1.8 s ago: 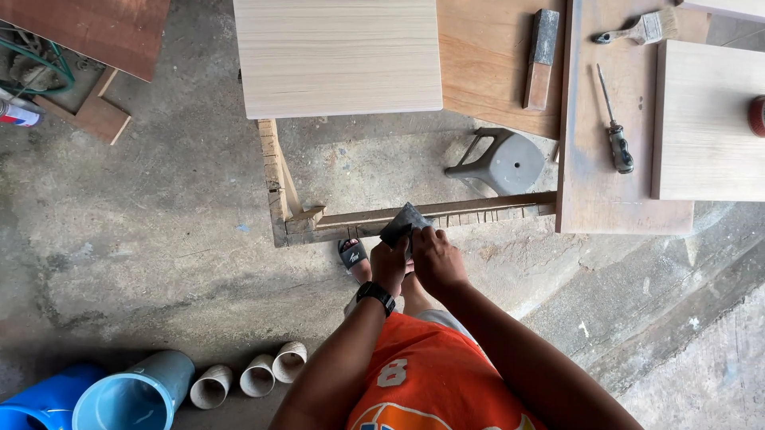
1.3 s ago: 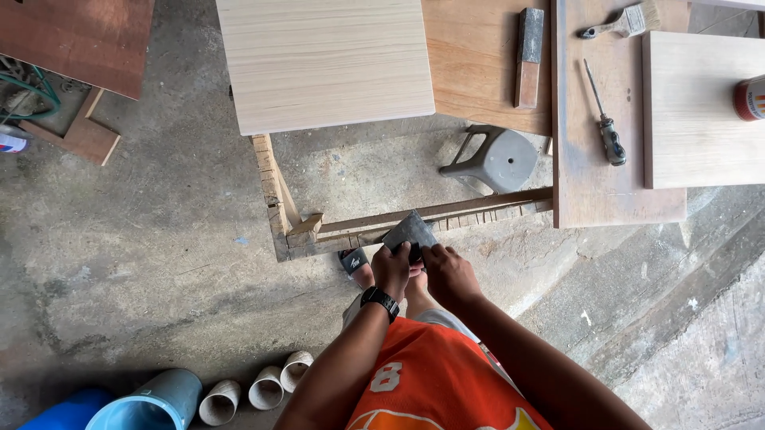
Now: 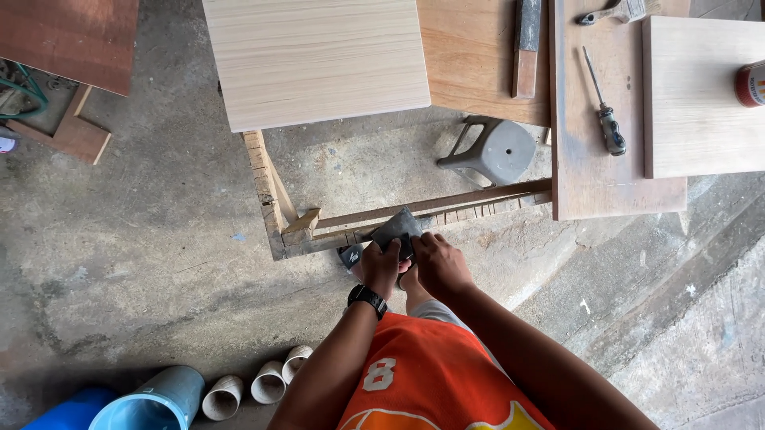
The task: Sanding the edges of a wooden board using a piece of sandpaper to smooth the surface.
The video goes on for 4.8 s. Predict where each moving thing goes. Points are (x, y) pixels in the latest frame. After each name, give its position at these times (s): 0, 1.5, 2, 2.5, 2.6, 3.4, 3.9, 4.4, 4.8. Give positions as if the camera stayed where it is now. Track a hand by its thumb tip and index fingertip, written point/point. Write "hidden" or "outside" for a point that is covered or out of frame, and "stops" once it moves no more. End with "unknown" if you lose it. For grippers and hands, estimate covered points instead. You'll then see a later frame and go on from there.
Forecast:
square metal scraper blade: (412, 245) (410, 252) hidden hidden hidden (433, 202) (421, 214) (452, 197) (450, 222)
left hand: (398, 241)/(404, 246) (401, 244)/(397, 253) (398, 244)/(396, 251) (398, 247)/(397, 250) (397, 246)/(395, 248) (389, 240)/(376, 249) (385, 241)/(395, 221) (385, 223)/(379, 217) (403, 243)/(391, 246)
right hand: (427, 260)/(416, 251) (425, 265)/(416, 258) (421, 241)/(414, 236) (422, 249)/(414, 243) (417, 236)/(411, 230) (427, 191)/(440, 191) (430, 228)/(423, 219) (461, 191)/(462, 198) (453, 227)/(450, 218)

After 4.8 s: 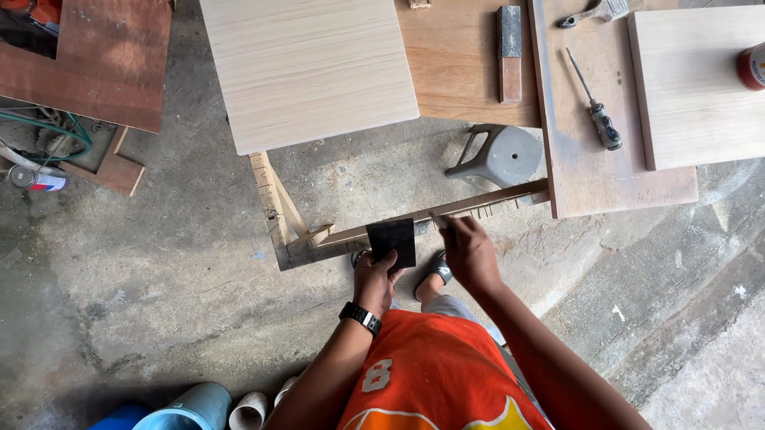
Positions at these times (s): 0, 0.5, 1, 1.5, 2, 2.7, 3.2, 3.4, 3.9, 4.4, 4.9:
square metal scraper blade: (440, 225) hidden hidden hidden hidden hidden hidden hidden hidden hidden (414, 234)
left hand: (398, 247)/(387, 252) (408, 250)/(406, 252) (408, 252)/(411, 256) stops
right hand: (443, 229)/(440, 221) (416, 263)/(411, 248) (416, 257)/(414, 260) (411, 244)/(408, 248) (411, 247)/(408, 251) (416, 244)/(411, 248) (419, 251)/(414, 256) (409, 247)/(407, 249) (417, 247)/(413, 252) (412, 237)/(408, 242) (425, 246)/(419, 250)

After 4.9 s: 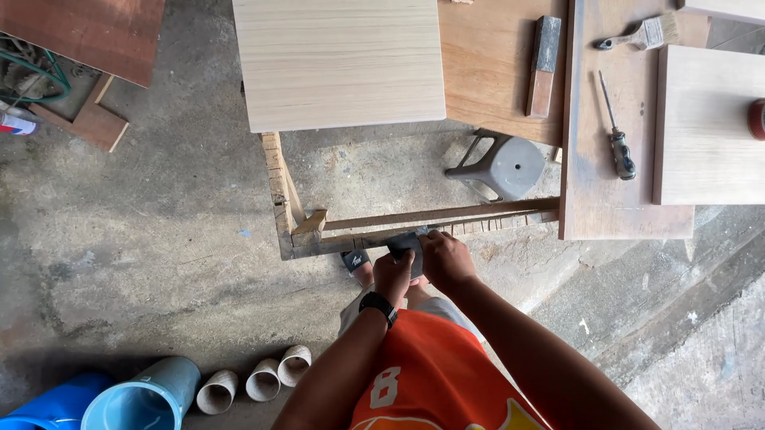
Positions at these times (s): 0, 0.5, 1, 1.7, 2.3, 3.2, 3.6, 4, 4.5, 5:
square metal scraper blade: (405, 250) (406, 247) (406, 256) (406, 254) (407, 257) (406, 253) (400, 264) (369, 226) (364, 215) (398, 216)
square metal scraper blade: (424, 238) (425, 242) (426, 247) (429, 241) (428, 242) (429, 238) (447, 227) (412, 234) (428, 233) (444, 192)
left hand: (413, 253)/(412, 260) (413, 251)/(410, 260) (413, 258)/(411, 264) (412, 259)/(409, 263) (412, 258)/(409, 264) (409, 256)/(406, 262) (402, 261)/(396, 268) (364, 228)/(357, 243) (354, 224)/(350, 233) (380, 230)/(390, 220)
right hand: (434, 251)/(428, 254) (436, 240)/(430, 244) (438, 262)/(432, 263) (438, 255)/(430, 255) (441, 257)/(432, 256) (437, 250)/(429, 247) (441, 220)/(452, 203) (401, 226)/(414, 209) (427, 232)/(428, 191) (447, 191)/(446, 188)

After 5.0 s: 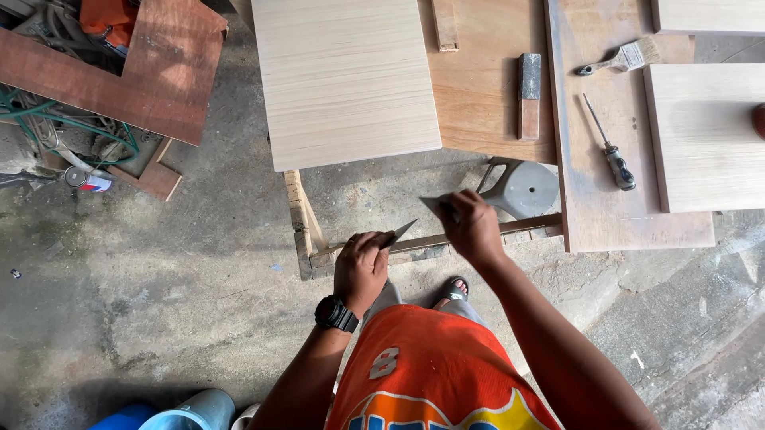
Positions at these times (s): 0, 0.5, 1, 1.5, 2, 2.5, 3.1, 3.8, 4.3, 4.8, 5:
square metal scraper blade: (398, 233) (393, 253) (396, 266) (401, 211) (411, 227) (420, 251) (420, 261) (417, 256) (416, 254) (416, 256) (410, 253)
square metal scraper blade: (438, 209) (444, 225) (449, 220) (415, 241) (427, 247) (437, 261) (441, 274) (431, 275) (420, 264) (427, 270) (427, 271)
left hand: (383, 246)/(391, 236) (397, 243)/(390, 239) (391, 253)/(392, 249) (403, 232)/(404, 231) (422, 246)/(421, 251) (428, 250)/(427, 266) (419, 270)/(405, 269) (416, 266)/(417, 272) stops
right hand: (440, 208)/(439, 206) (457, 220)/(462, 215) (461, 224)/(466, 229) (441, 252)/(433, 253) (449, 253)/(472, 237) (449, 278)/(429, 243) (457, 284)/(441, 273) (446, 282)/(438, 277) (431, 268)/(425, 268) (438, 279)/(432, 275) (431, 259)/(424, 257)

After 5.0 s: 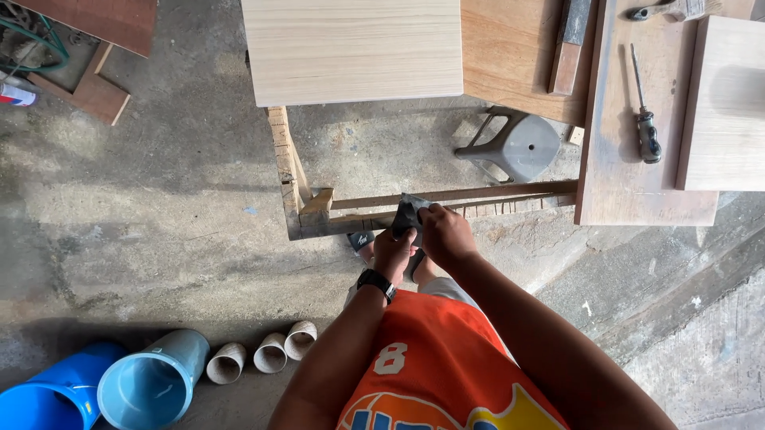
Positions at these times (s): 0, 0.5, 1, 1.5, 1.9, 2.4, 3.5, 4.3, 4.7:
square metal scraper blade: (409, 215) (416, 220) (412, 223) (428, 222) stops
left hand: (415, 230)/(413, 235) (413, 232)/(411, 238) (416, 232)/(412, 239) (424, 231)/(425, 231) (431, 231)/(427, 249) stops
right hand: (434, 225)/(426, 222) (441, 247)/(434, 245) (444, 215)/(433, 213) (455, 257)/(439, 239) (439, 243)/(431, 231) (448, 247)/(440, 242) (440, 238)/(435, 236) (443, 224)/(437, 229) (445, 235)/(435, 236)

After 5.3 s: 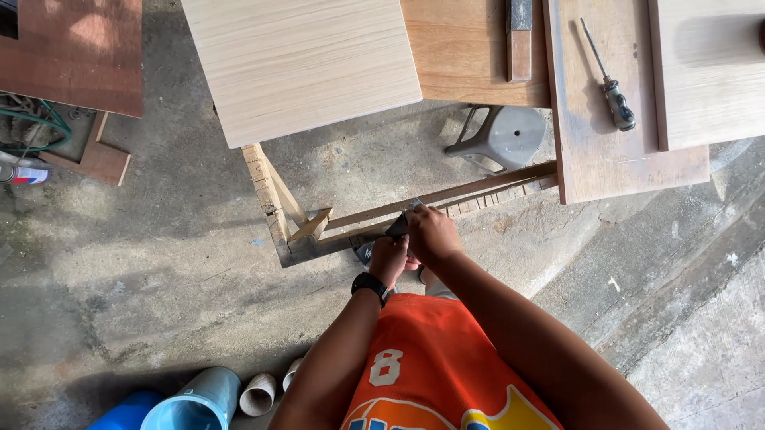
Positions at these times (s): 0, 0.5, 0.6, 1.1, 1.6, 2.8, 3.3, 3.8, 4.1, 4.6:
square metal scraper blade: hidden hidden hidden (408, 167) (425, 246) hidden hidden hidden hidden hidden
left hand: (409, 235)/(412, 247) (408, 234)/(410, 248) (409, 235)/(410, 249) (403, 235)/(404, 244) (422, 244)/(420, 251) (414, 247)/(414, 251) stops
right hand: (417, 223)/(413, 227) (431, 241)/(428, 244) (422, 221)/(420, 225) (418, 180)/(409, 171) (439, 259)/(428, 246) (427, 235)/(424, 239) (421, 233)/(419, 238) (427, 239)/(424, 240) (425, 232)/(421, 237) (422, 229)/(419, 234)

